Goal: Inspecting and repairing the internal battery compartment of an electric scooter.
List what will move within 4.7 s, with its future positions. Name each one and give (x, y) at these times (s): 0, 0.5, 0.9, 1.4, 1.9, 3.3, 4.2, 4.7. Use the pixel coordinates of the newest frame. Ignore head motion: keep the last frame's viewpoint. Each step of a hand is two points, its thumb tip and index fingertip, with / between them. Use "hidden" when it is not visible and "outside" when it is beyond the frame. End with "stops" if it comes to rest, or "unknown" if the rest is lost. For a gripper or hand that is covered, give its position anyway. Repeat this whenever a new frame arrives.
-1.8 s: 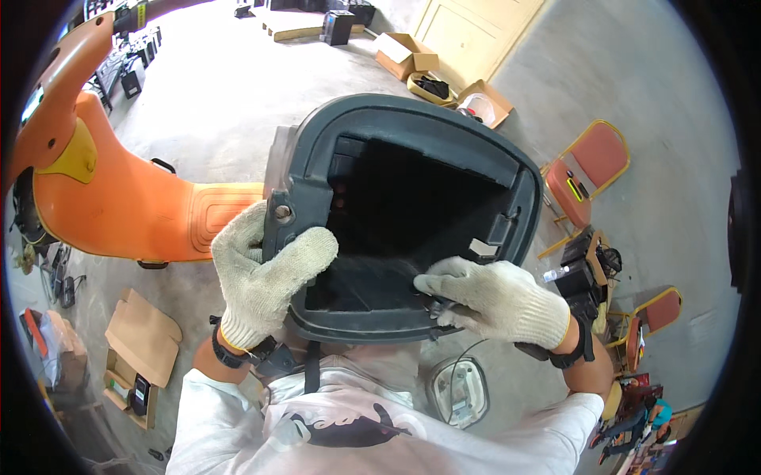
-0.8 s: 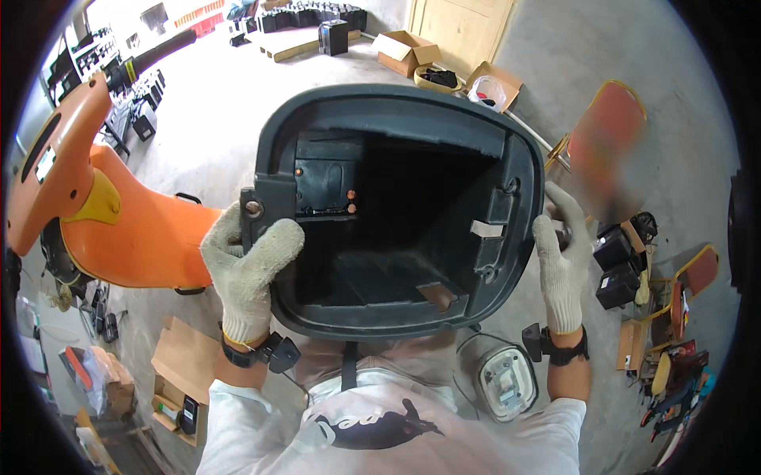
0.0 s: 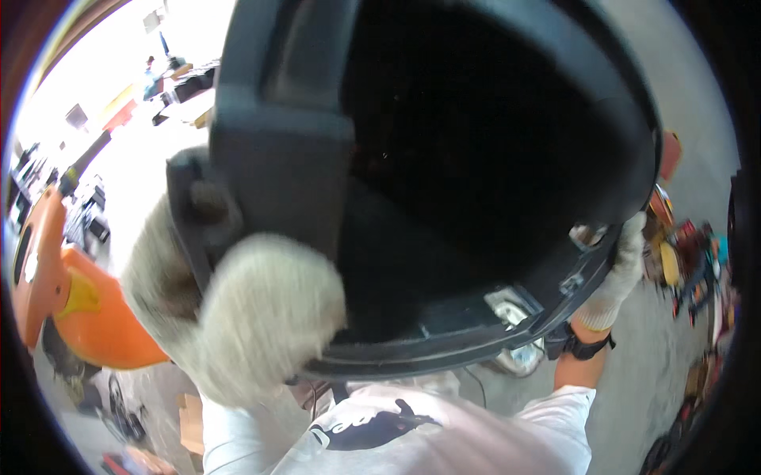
black plastic scooter storage bin: (434, 178) (574, 291) (561, 336) (547, 328) (556, 325) (489, 233) stops
small dark bolt: hidden hidden hidden hidden hidden hidden (471, 366) (466, 345)
left hand: (252, 206)/(203, 171) (433, 229)/(434, 222) (320, 269)/(320, 268) (283, 305)/(281, 300) (265, 305)/(265, 304) (271, 295)/(266, 301) (283, 304)/(279, 311) (267, 310)/(264, 314)
right hand: (639, 215)/(612, 205) (632, 305)/(630, 314) (596, 338)/(596, 354) (551, 321)/(557, 330) (583, 317)/(586, 328) (511, 246)/(510, 259) (468, 363)/(467, 368) (463, 345)/(464, 348)

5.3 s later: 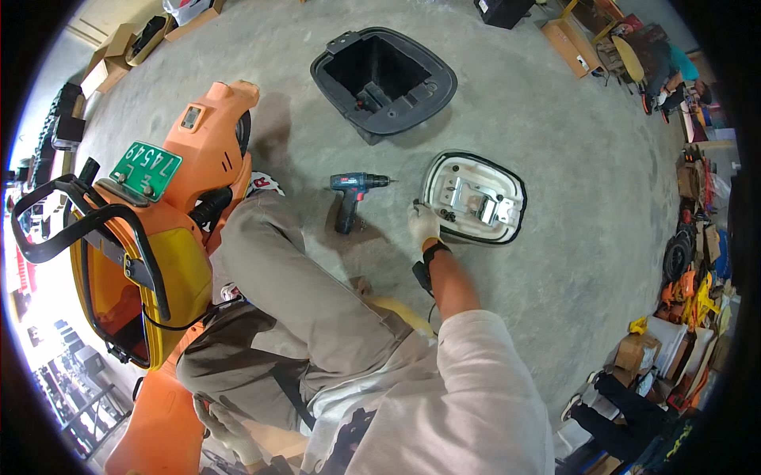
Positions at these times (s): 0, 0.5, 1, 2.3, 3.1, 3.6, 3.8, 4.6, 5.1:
black plastic scooter storage bin: (383, 83) (383, 83) (383, 83) (385, 81) (480, 100) (516, 212) (516, 207) (527, 174) (514, 170)
small dark bolt: (416, 207) (413, 218) (453, 217) hidden hidden hidden hidden hidden hidden
left hand: (213, 407)/(196, 397) (221, 395)/(200, 390) (220, 392)/(198, 388) (236, 385)/(233, 372) (238, 395)/(234, 384) (236, 396)/(232, 386) (238, 395)/(233, 385) (242, 395)/(234, 388) (245, 396)/(235, 390)
right hand: (414, 207)/(414, 208) (410, 216)/(409, 220) (453, 216)/(459, 219) (442, 72)/(432, 76) (538, 77)/(556, 97) (531, 169)/(540, 177) (508, 156)/(519, 158) (442, 153)/(453, 148) (424, 165)/(436, 149)

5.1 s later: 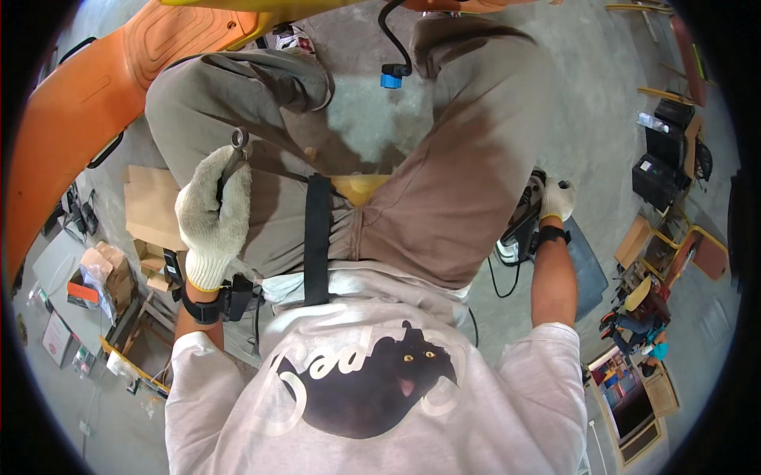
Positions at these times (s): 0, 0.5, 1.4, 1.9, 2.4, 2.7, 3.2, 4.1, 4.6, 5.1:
black plastic scooter storage bin: (575, 255) (548, 240) (554, 252) (554, 252) (555, 253) (555, 253) (556, 253) (556, 255) (564, 268) (578, 277)
metal socket wrench: (234, 158) (232, 168) (226, 179) (226, 178) (228, 179) (229, 178) (230, 177) (229, 177) (227, 173) (233, 162)
left hand: (237, 171)/(232, 150) (236, 178)/(233, 157) (229, 186)/(227, 164) (229, 184)/(229, 161) (230, 184)/(229, 163) (232, 183)/(230, 162) (231, 183)/(231, 161) (228, 179)/(232, 157) (230, 179)/(231, 157) (235, 170)/(238, 144)
right hand: (550, 179)/(561, 181) (555, 198)/(572, 190) (576, 250)/(592, 246) (574, 247)/(588, 252) (574, 246)/(587, 252) (574, 246)/(587, 252) (575, 249)/(586, 260) (561, 266)/(563, 278) (581, 287)/(585, 296) (596, 303)/(593, 310)

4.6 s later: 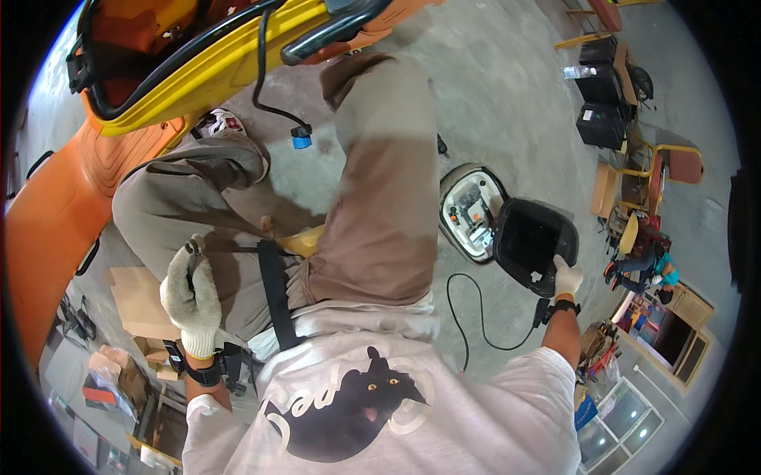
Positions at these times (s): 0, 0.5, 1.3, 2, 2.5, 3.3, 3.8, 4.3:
black plastic scooter storage bin: (536, 245) (553, 248) (559, 163) (538, 153) (535, 153) (554, 138) (539, 134) (534, 131)
metal socket wrench: (191, 260) (194, 250) (195, 251) (194, 250) (194, 250) (193, 250) (194, 249) (196, 243)
left hand: (195, 264)/(191, 246) (197, 256)/(193, 234) (197, 255)/(194, 240) (199, 252)/(193, 238) stops
right hand: (559, 255)/(567, 262) (578, 264)/(580, 271) (609, 213)/(590, 202) (593, 200)/(572, 192) (590, 200)/(565, 195) (592, 190)/(575, 176) (568, 189)/(556, 173) (559, 184)/(546, 173)

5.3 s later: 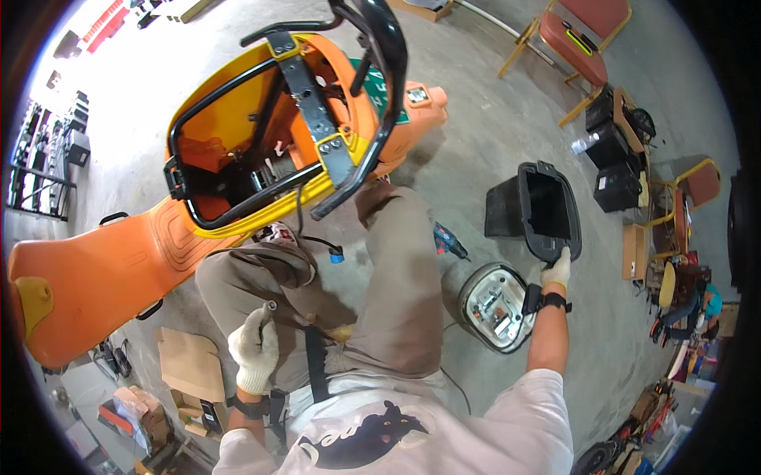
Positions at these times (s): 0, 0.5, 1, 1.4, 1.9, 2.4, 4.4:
metal socket wrench: (266, 317) (266, 322) (263, 323) (264, 324) (263, 323) (262, 323) (239, 311)
left hand: (266, 322)/(264, 310) (266, 326)/(264, 316) (266, 328)/(264, 315) (266, 328)/(263, 315) (265, 327)/(262, 315) (264, 327)/(261, 315) (247, 318)/(239, 301)
right hand: (567, 246)/(558, 245) (557, 246)/(573, 251) (530, 255)/(549, 251) (524, 259)/(544, 247) (524, 259)/(544, 246) (524, 259)/(543, 247) (528, 298)/(532, 293)

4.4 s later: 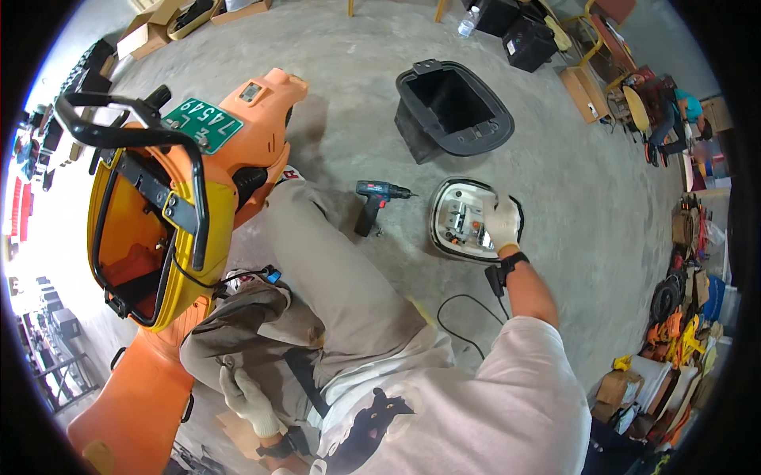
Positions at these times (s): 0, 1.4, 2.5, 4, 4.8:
metal socket wrench: (230, 369) (183, 405) (215, 353) (226, 345) hidden
left hand: (238, 372)/(225, 361) (193, 399)/(190, 387) (221, 353)/(218, 343) (231, 345)/(225, 334) (221, 352)/(216, 341)
right hand: (489, 199)/(492, 191) (453, 240)/(457, 238) (429, 245)/(425, 236) (448, 254)/(445, 257) (451, 256)/(448, 254)

